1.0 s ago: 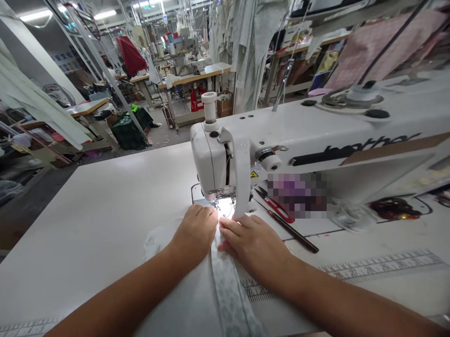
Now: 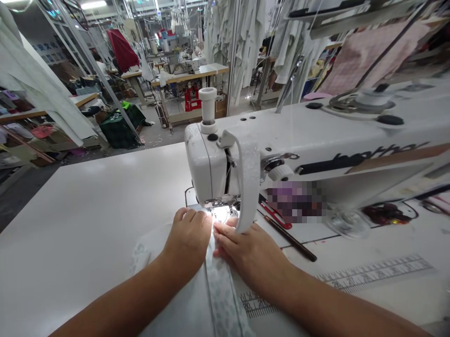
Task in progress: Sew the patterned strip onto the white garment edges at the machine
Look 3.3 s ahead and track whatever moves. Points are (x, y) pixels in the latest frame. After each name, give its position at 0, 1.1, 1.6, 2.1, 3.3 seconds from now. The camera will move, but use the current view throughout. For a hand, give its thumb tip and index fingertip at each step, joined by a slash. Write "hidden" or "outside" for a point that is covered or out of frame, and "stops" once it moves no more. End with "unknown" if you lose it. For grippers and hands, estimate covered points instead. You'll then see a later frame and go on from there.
white garment with patterned strip: (195, 292) (195, 291) (198, 292) (198, 293) (166, 318)
left hand: (202, 227)/(206, 234) (202, 228)/(208, 233) (200, 227)/(207, 233) (204, 221)/(209, 222) (155, 267)/(156, 242)
right hand: (217, 243)/(214, 238) (217, 249)/(214, 239) stops

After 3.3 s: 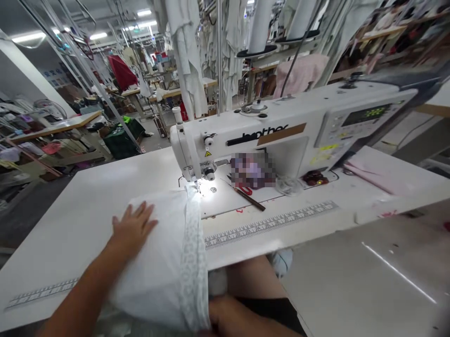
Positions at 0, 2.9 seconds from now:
white garment with patterned strip: (167, 257) (150, 286)
left hand: (158, 225)/(159, 213) outside

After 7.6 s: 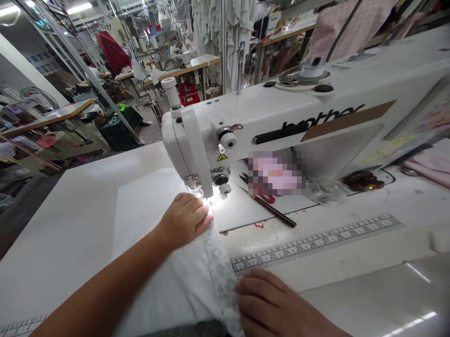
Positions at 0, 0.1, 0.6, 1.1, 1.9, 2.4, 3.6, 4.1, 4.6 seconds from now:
white garment with patterned strip: (172, 257) (172, 258) (162, 250) (160, 244) (168, 236) (162, 226) (155, 243) (145, 248) (140, 252)
left hand: (209, 214)/(208, 212) (206, 215)/(209, 214) (222, 278)/(228, 255) (220, 265)/(226, 248) (193, 198)/(193, 204) (186, 213)/(191, 217) (185, 304)/(192, 314) (183, 305)/(187, 300) (177, 313)/(188, 313)
right hand: (240, 332)/(238, 331) (238, 325)/(242, 334) (245, 320)/(245, 333) (245, 319)/(230, 313) (220, 229)/(212, 232) (221, 239)/(215, 242) (199, 269)/(185, 277) (186, 303)/(174, 292) (176, 302)/(171, 300)

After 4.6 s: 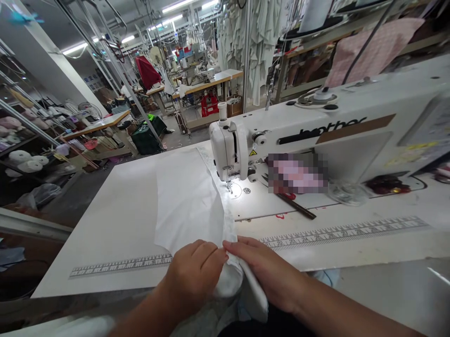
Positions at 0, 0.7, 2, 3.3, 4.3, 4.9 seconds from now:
white garment with patterned strip: (193, 215) (196, 210) (201, 206) (202, 204) (202, 223) (204, 217)
left hand: (220, 258)/(228, 260) (230, 250)/(226, 253) (269, 225)/(279, 230) (264, 253)/(262, 263) (205, 232)/(206, 210) (241, 225)/(245, 216)
right hand: (223, 244)/(216, 248) (229, 241)/(219, 249) (275, 239)/(270, 232) (321, 182)/(301, 175) (261, 269)/(250, 266) (268, 272)/(260, 272)

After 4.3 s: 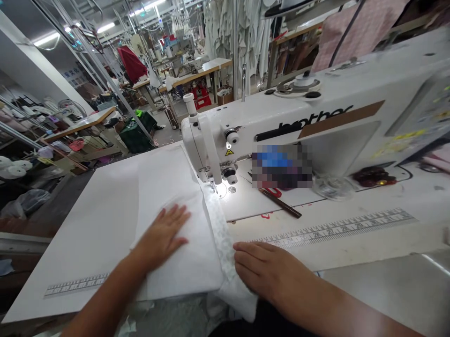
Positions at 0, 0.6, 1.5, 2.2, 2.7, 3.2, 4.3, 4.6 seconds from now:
white garment with patterned strip: (183, 229) (184, 223) (185, 219) (183, 203) (181, 200) (182, 198) (187, 217) (186, 217)
left hand: (187, 238)/(189, 214) (223, 229)/(227, 219) (229, 241)/(234, 245) (216, 212)/(223, 213) (210, 191)/(206, 201) (208, 190)/(206, 199) (213, 211)/(216, 204) (212, 211)/(216, 200)
right hand: (242, 278)/(232, 275) (250, 280)/(242, 280) (247, 258)/(231, 245) (232, 221)/(225, 220) (231, 214)/(218, 208) (234, 219)/(220, 206) (231, 204)/(221, 206) (232, 202)/(223, 202)

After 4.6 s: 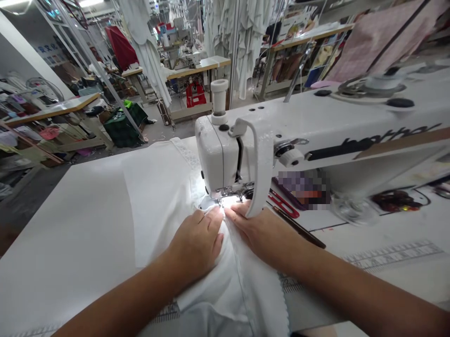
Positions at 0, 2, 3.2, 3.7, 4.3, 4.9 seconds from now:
white garment with patterned strip: (186, 239) (140, 274) (137, 222) (140, 218) (146, 215) (145, 214)
left hand: (219, 233)/(224, 218) (188, 284)/(190, 241) (227, 210)/(219, 220) (220, 209)/(222, 215) (221, 213)/(227, 212) (212, 215)/(218, 220)
right hand: (243, 222)/(231, 220) (242, 224)/(232, 225) (240, 214)/(233, 220) (246, 220)/(239, 227) (244, 221)/(238, 229) (245, 220)/(242, 233)

